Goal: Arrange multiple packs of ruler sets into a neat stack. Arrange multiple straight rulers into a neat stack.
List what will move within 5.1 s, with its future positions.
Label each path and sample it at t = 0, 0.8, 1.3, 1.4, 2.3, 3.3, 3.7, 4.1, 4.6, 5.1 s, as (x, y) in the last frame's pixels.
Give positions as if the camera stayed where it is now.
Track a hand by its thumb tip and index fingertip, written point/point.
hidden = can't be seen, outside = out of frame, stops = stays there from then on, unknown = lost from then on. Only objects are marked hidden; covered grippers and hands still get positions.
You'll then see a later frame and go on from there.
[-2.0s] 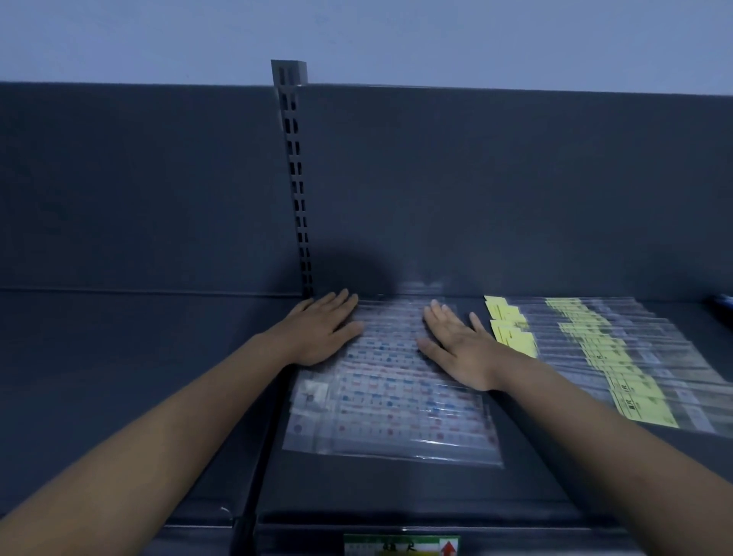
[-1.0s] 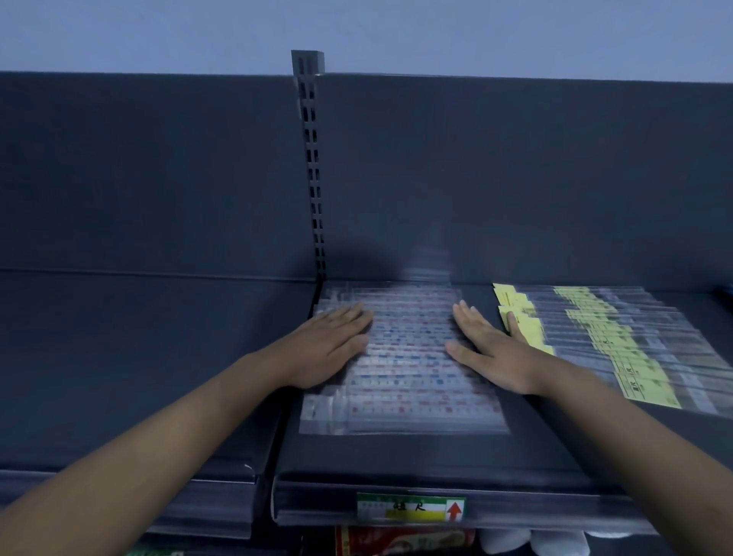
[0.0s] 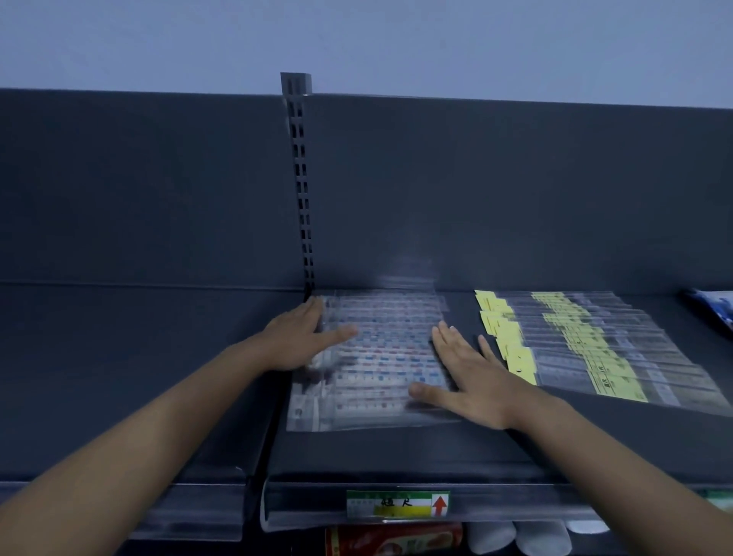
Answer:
bunch of yellow-labelled straight rulers: (590, 344) (590, 344) (590, 344) (590, 344) (590, 344) (590, 344) (590, 344) (590, 344) (577, 350) (561, 336)
left hand: (357, 334)/(322, 296) (318, 255)/(312, 268) (312, 278)/(316, 288) (316, 286)/(318, 297) (349, 392)/(338, 332) (373, 330)/(348, 292) (364, 337)/(345, 295) (444, 333)/(424, 297) (559, 390)/(529, 292) (559, 376)/(522, 289)
right hand: (414, 393)/(432, 325) (442, 254)/(423, 284) (470, 280)/(431, 295) (457, 288)/(419, 304) (406, 394)/(422, 330) (405, 329)/(429, 295) (408, 332)/(433, 298) (537, 376)/(526, 312) (679, 414)/(606, 305) (660, 376)/(586, 289)

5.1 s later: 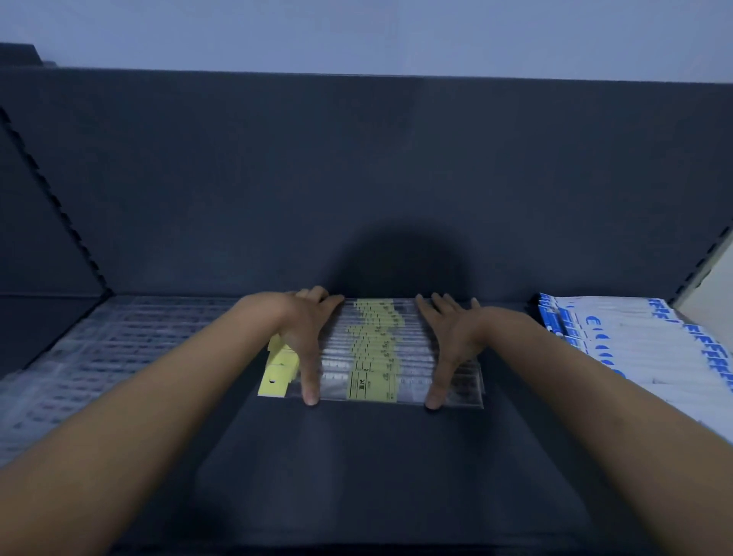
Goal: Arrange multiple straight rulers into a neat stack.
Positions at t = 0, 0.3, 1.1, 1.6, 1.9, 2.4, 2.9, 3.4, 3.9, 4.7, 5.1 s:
bunch of yellow-labelled straight rulers: (373, 350) (373, 343) (372, 341) (380, 338) (385, 335) (382, 323) (377, 319) (373, 334) (371, 332) (331, 261) (358, 281)
left hand: (311, 405)/(343, 295) (319, 379)/(330, 320) (319, 385)/(323, 328) (318, 369)/(300, 355) (337, 367)/(331, 328) (342, 296)/(331, 304) (304, 289)/(302, 285) (319, 289)/(319, 288) (303, 273)/(309, 290) (372, 253)/(359, 237) (401, 285)/(376, 253)
right hand: (428, 406)/(415, 295) (425, 376)/(421, 312) (431, 379)/(430, 322) (440, 370)/(442, 333) (446, 359)/(446, 323) (455, 300)/(447, 303) (468, 294)/(453, 291) (458, 290)/(440, 295) (388, 358)/(413, 322) (332, 317)/(349, 319) (332, 333)/(334, 291)

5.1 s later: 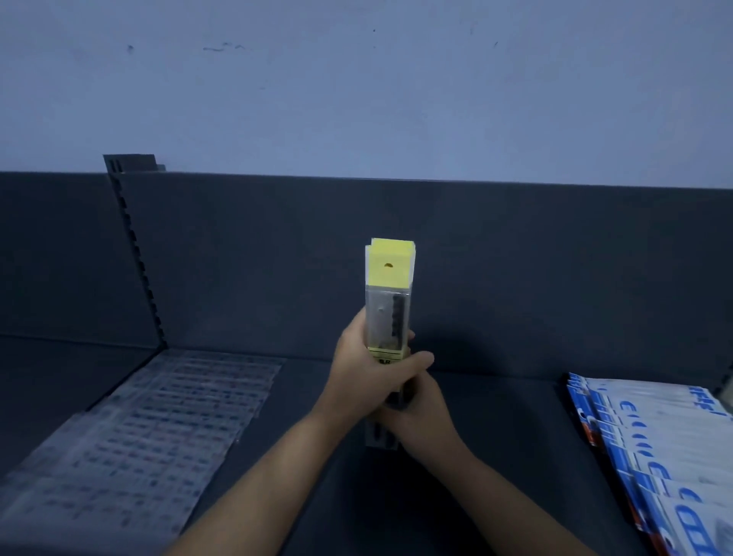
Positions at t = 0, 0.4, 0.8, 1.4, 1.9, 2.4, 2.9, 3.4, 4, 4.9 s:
bunch of yellow-labelled straight rulers: (387, 350) (388, 346) (386, 354) (395, 366) (395, 368) (382, 373) (386, 381) (383, 388) stops
left hand: (428, 357)/(405, 326) (421, 349)/(396, 323) (404, 343)/(395, 332) (406, 387)/(411, 345) (416, 382)/(414, 346) (391, 340)/(381, 352) (392, 391)/(313, 284) (334, 392)/(349, 370) (374, 409)/(373, 376) (378, 402)/(378, 370)
right hand: (362, 398)/(365, 358) (359, 374)/(367, 355) (354, 383)/(372, 373) (355, 425)/(366, 396) (348, 437)/(360, 403) (346, 434)/(367, 381) (411, 419)/(413, 398) (409, 420)/(404, 394) (401, 402)/(397, 365) (391, 408)/(396, 369)

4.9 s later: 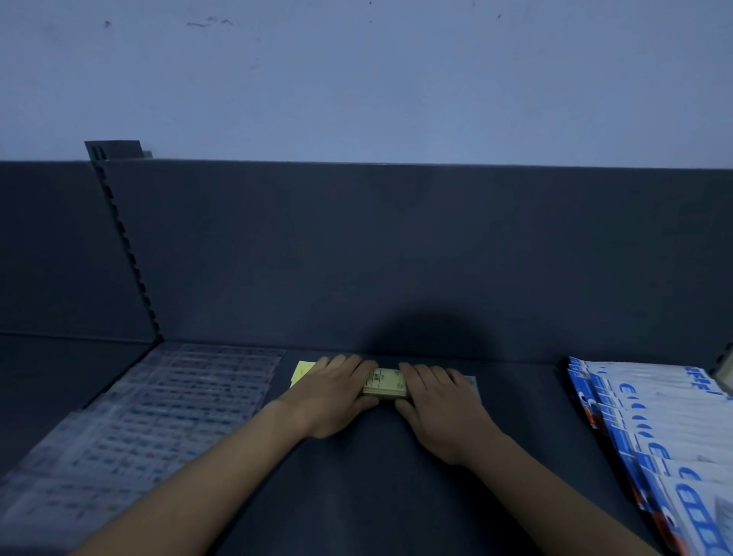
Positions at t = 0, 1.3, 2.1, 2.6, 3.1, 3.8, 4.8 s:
bunch of yellow-labelled straight rulers: (386, 382) (386, 387) (387, 400) (386, 395) (385, 403) (384, 402) (382, 409)
left hand: (381, 391)/(380, 359) (381, 388)/(377, 351) (372, 409)/(375, 364) (383, 398)/(380, 355) (379, 416)/(375, 359) (383, 419)/(382, 372) (387, 437)/(376, 371)
right hand: (394, 396)/(398, 357) (394, 400)/(400, 353) (386, 432)/(408, 365) (383, 414)/(407, 361) (382, 425)/(415, 364) (391, 415)/(408, 366) (387, 439)/(406, 378)

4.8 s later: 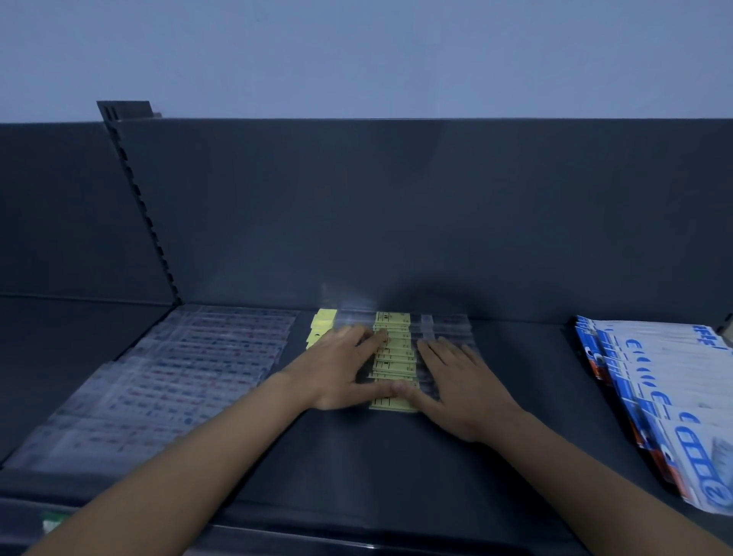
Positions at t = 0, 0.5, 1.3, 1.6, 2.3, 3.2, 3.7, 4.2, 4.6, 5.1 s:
bunch of yellow-labelled straight rulers: (394, 361) (393, 362) (395, 373) (395, 379) (394, 378) (394, 380) (394, 385) (395, 389) (392, 394) (385, 418)
left hand: (400, 385)/(388, 328) (401, 364)/(382, 310) (395, 351)/(384, 315) (402, 362)/(387, 316) (393, 373)/(390, 349) (387, 353)/(375, 319) (385, 347)/(377, 317) (375, 338)/(370, 321) (366, 414)/(375, 352) (351, 443)/(349, 396)
right hand: (401, 385)/(416, 335) (401, 384)/(413, 339) (396, 374)/(422, 326) (403, 388)/(423, 335) (405, 377)/(410, 339) (415, 356)/(432, 316) (418, 346)/(428, 316) (415, 351)/(431, 341) (418, 417)/(416, 358) (417, 457)/(418, 400)

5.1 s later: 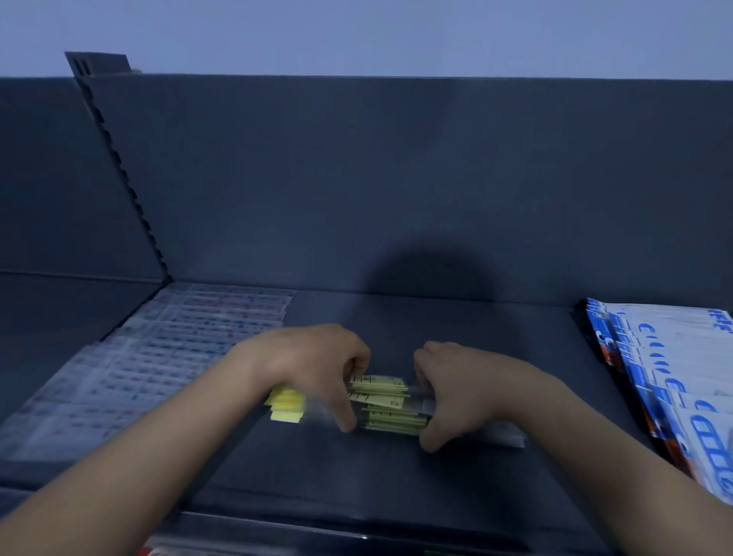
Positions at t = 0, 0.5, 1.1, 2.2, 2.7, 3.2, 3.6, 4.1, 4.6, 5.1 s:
bunch of yellow-labelled straight rulers: (387, 404) (382, 386) (409, 284) (421, 291) (393, 274) (419, 281) (396, 302) (411, 317) (406, 325) (403, 323)
left hand: (351, 429)/(348, 381) (355, 418)/(351, 388) (460, 260)/(431, 231) (441, 255)/(435, 248) (431, 228)/(415, 241) (467, 242)/(434, 212) (397, 229)/(390, 238) (360, 283)/(342, 296) (390, 302)/(380, 291) (398, 323)/(398, 291)
right hand: (420, 444)/(422, 385) (402, 418)/(407, 377) (390, 324)/(389, 285) (418, 336)/(411, 315) (444, 281)/(435, 300) (388, 305)/(393, 269) (381, 349)/(397, 314) (402, 347)/(415, 317) (402, 340)/(405, 300) (402, 335)/(405, 288)

